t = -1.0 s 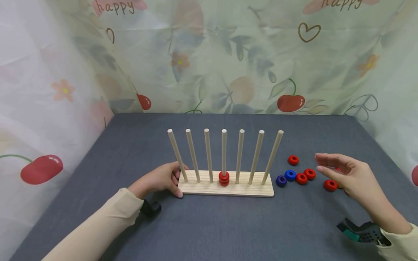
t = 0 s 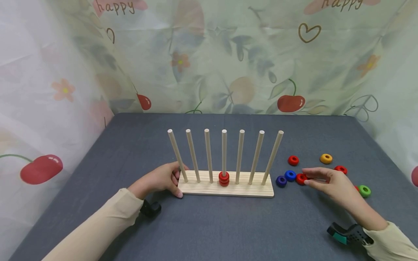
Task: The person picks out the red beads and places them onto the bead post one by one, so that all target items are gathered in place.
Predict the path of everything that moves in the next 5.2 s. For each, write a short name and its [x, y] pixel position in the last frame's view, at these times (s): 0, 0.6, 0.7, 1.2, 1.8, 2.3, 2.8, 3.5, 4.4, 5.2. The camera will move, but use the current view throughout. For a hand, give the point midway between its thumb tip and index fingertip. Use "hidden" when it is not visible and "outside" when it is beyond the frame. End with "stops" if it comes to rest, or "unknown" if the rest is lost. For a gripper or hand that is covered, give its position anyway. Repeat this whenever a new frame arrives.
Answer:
red wooden bead: [301, 178] [302, 178] [302, 178] [302, 178] [301, 178] [303, 178] [305, 176] [307, 169] [307, 157] [305, 150]
right hand: [298, 174] [295, 176] [295, 176] [294, 176] [294, 176] [295, 176] [297, 174] [299, 166] [300, 156] [299, 150]

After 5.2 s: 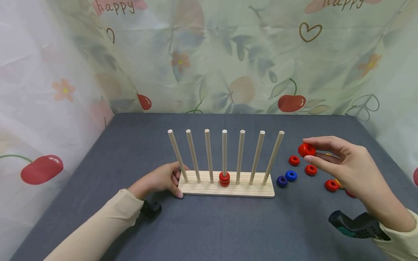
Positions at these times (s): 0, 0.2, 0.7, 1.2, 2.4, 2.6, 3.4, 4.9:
red wooden bead: [306, 150] [306, 148] [300, 143] [284, 138] [243, 122] [239, 121] [229, 119] [226, 129]
right hand: [300, 150] [299, 148] [295, 144] [282, 141] [242, 124] [239, 123] [229, 121] [225, 131]

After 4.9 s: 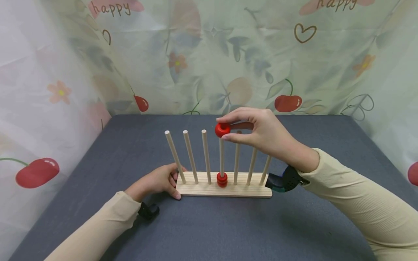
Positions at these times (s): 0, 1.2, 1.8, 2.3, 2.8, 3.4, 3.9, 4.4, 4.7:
red wooden bead: [223, 130] [222, 173] stops

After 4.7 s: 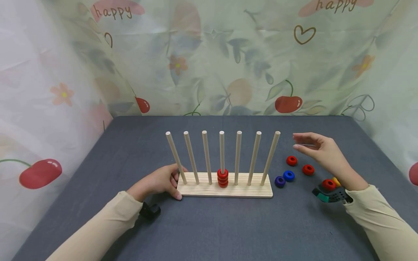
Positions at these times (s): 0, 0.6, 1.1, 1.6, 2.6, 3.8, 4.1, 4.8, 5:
red wooden bead: [292, 161] [292, 161] [292, 161] [292, 160] [292, 160] [294, 155] [296, 151] [296, 147] [297, 146]
right hand: [290, 141] [285, 150] [285, 157] [285, 159] [285, 160] [287, 155] [288, 151] [287, 146] [288, 145]

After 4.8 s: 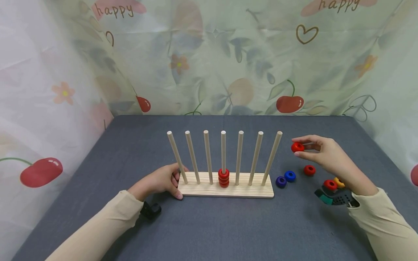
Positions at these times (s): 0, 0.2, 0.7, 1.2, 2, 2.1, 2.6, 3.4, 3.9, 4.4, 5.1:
red wooden bead: [298, 147] [299, 146] [303, 142] [307, 139] [301, 143] [299, 143] [295, 145] [283, 138] [275, 138] [266, 133] [249, 124]
right hand: [289, 146] [290, 145] [296, 143] [300, 140] [296, 144] [295, 145] [291, 146] [279, 140] [271, 142] [261, 136] [245, 128]

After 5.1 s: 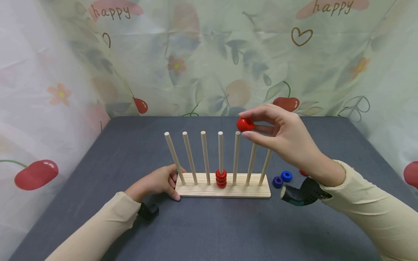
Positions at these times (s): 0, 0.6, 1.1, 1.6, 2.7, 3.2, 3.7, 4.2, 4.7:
red wooden bead: [246, 125] [230, 121] [222, 123] [221, 127] [221, 133] [220, 133] stops
right hand: [242, 129] [227, 124] [221, 125] [219, 130] [218, 135] [218, 135] [218, 137] stops

